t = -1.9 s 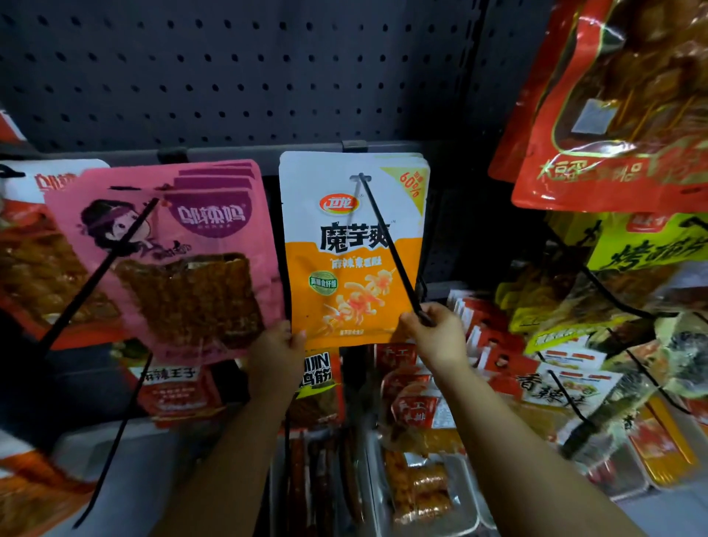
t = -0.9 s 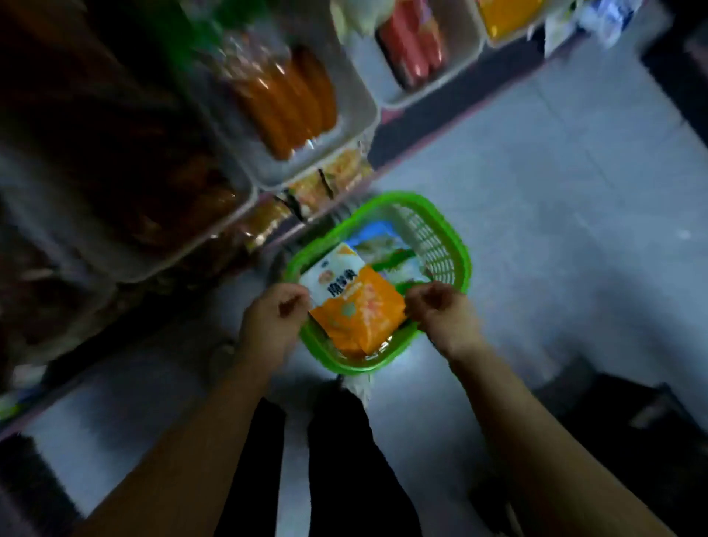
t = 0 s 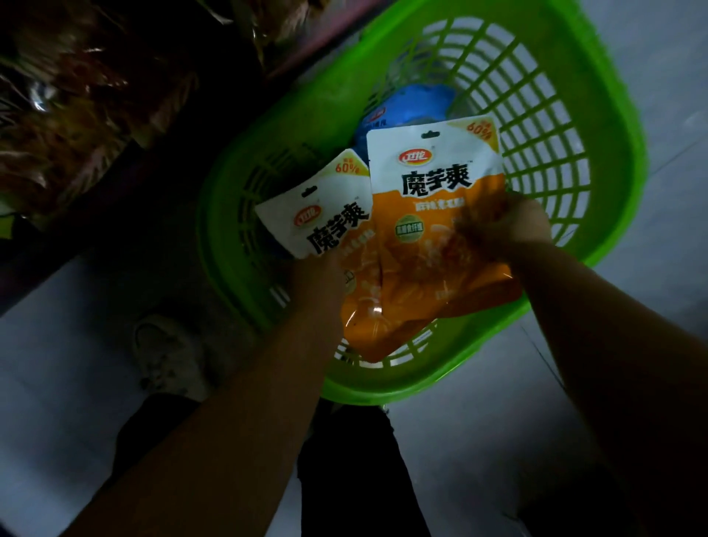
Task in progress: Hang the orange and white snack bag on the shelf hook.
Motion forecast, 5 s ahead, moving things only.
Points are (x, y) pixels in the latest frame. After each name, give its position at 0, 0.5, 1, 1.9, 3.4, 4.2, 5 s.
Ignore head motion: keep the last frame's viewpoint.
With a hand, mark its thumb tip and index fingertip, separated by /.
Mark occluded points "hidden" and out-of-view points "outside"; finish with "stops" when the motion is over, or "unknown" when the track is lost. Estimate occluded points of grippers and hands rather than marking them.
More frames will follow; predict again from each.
orange and white snack bag: (337, 252) (304, 221) hidden hidden hidden hidden hidden
left hand: (335, 251)/(322, 256) (300, 248)/(277, 237) unknown
right hand: (453, 217)/(480, 211) (464, 263)/(461, 253) unknown

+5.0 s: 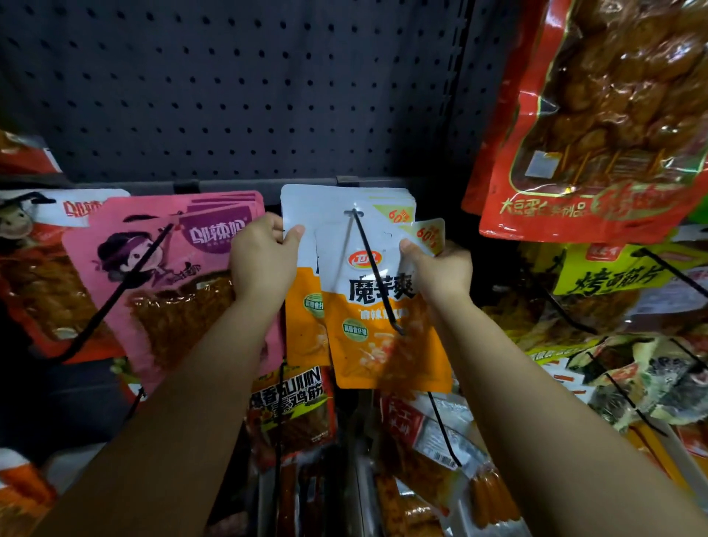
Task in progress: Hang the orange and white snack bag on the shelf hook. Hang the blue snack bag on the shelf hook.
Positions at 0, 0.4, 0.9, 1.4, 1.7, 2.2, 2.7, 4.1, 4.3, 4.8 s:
orange and white snack bag: (312, 282) (340, 251) (363, 305) (363, 305) (363, 305) (363, 305) (363, 305) hidden hidden hidden
orange and white snack bag: (384, 304) (385, 333) (387, 383) (383, 400) (377, 382) (372, 355) (351, 293) (345, 320) stops
left hand: (296, 222)/(283, 240) (310, 244)/(289, 221) (329, 347)/(330, 323) (322, 376)/(326, 357) (326, 344)/(332, 320) (322, 370)/(314, 347) (300, 304)/(290, 312) (443, 487)/(449, 487) outside outside
right hand: (400, 235)/(412, 245) (399, 274)/(404, 278) (425, 346)/(424, 337) (476, 372)/(446, 367) (469, 332)/(444, 339) (429, 292)/(415, 301) (398, 228)/(396, 251) (541, 496)/(540, 493) outside outside

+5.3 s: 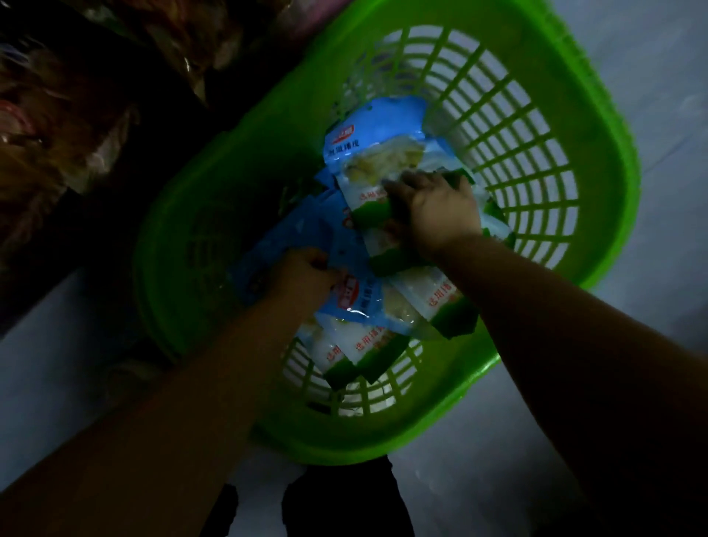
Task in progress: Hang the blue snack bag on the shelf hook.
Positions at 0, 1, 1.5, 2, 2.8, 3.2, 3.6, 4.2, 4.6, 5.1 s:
blue snack bag: (371, 297) (305, 267) hidden hidden hidden hidden hidden hidden hidden hidden
blue snack bag: (404, 216) (393, 296) hidden hidden hidden hidden hidden hidden hidden hidden
left hand: (343, 267)/(333, 266) (276, 265)/(276, 261) unknown
right hand: (383, 217)/(386, 172) (427, 239)/(437, 225) unknown

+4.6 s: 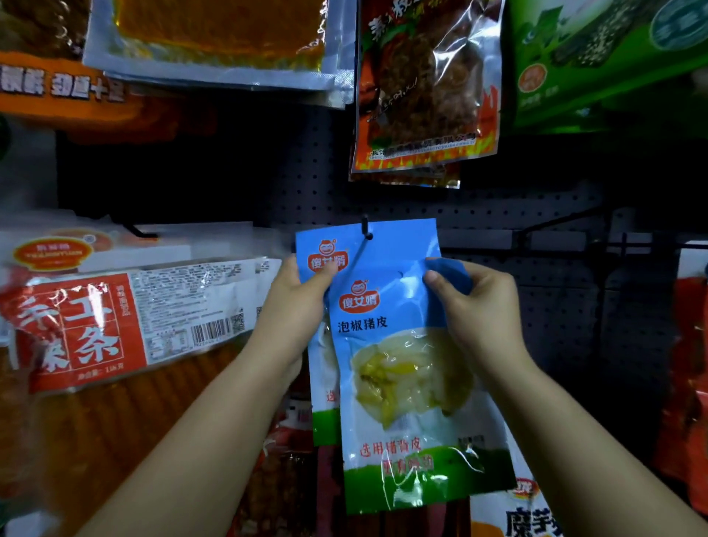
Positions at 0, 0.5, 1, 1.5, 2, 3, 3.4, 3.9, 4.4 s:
blue snack bag: (330, 316) (335, 301) (357, 290) (371, 234) hidden hidden hidden hidden hidden
blue snack bag: (415, 382) (397, 354) (436, 367) (400, 384) (368, 373) (378, 317) (374, 303) (376, 307) (371, 325)
left hand: (331, 261)/(328, 253) (335, 259)/(342, 259) (355, 272)/(335, 257) (330, 276)/(347, 270) (302, 227)/(322, 230) (343, 297)/(339, 298) (348, 289)/(336, 297) (334, 360)/(335, 365) outside
right hand: (430, 268)/(424, 257) (420, 271)/(418, 265) (429, 281)/(425, 281) (424, 237)/(425, 249) (404, 190)/(402, 202) (412, 271)/(435, 305) (403, 265)/(428, 299) (400, 368)/(403, 377) (447, 526)/outside

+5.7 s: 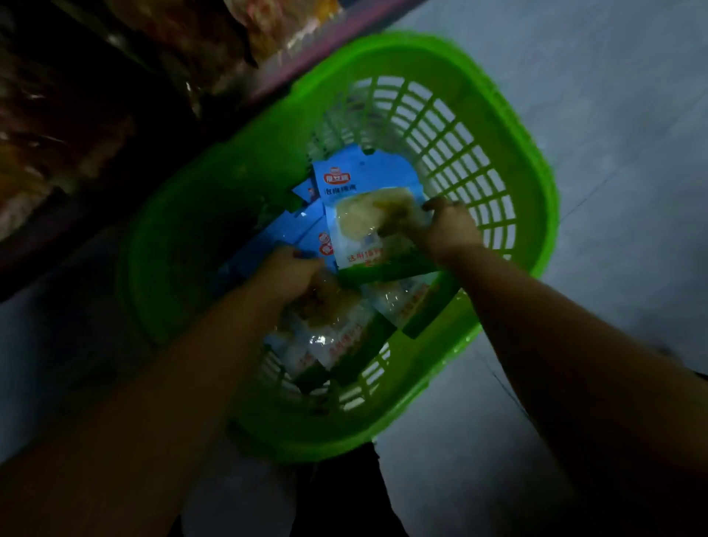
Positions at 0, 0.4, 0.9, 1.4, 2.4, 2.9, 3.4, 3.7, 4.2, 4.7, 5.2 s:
blue snack bag: (326, 299) (320, 297) (299, 290) hidden hidden hidden hidden hidden hidden hidden hidden
left hand: (325, 262)/(319, 263) (302, 231)/(295, 223) (235, 243)/(207, 234) unknown
right hand: (397, 219)/(423, 206) (439, 248)/(433, 244) (361, 221)/(403, 201) unknown

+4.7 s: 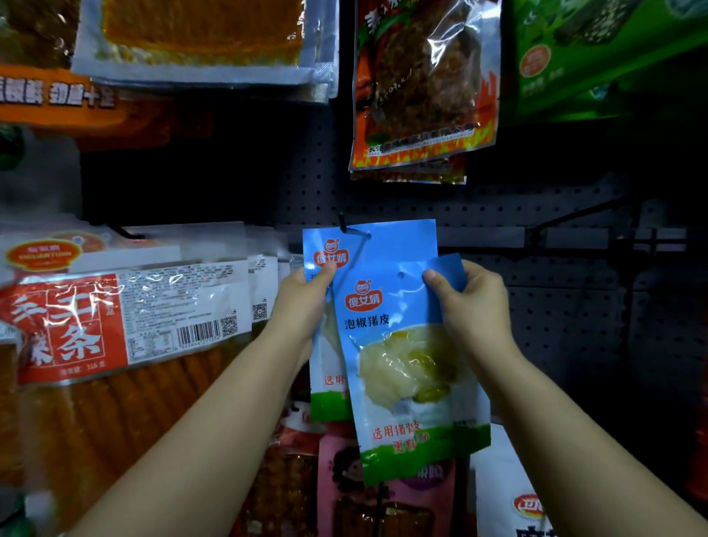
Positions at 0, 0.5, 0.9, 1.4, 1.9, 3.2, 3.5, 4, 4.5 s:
blue snack bag: (330, 316) (336, 305) (363, 284) (331, 237) hidden hidden hidden hidden hidden
blue snack bag: (407, 365) (403, 349) (431, 363) (375, 380) (348, 348) (372, 308) (371, 310) (371, 313) hidden
left hand: (332, 259)/(344, 264) (340, 256)/(343, 264) (360, 286)/(328, 260) (330, 268)/(321, 274) (303, 212)/(294, 221) (347, 319)/(336, 320) (338, 360)/(336, 361) (331, 523)/(334, 534) outside
right hand: (429, 268)/(426, 274) (422, 266)/(429, 266) (433, 278)/(434, 281) (404, 242)/(427, 250) (377, 191)/(398, 183) (408, 248)/(428, 276) (410, 324)/(423, 345) (437, 490)/(446, 501) unknown

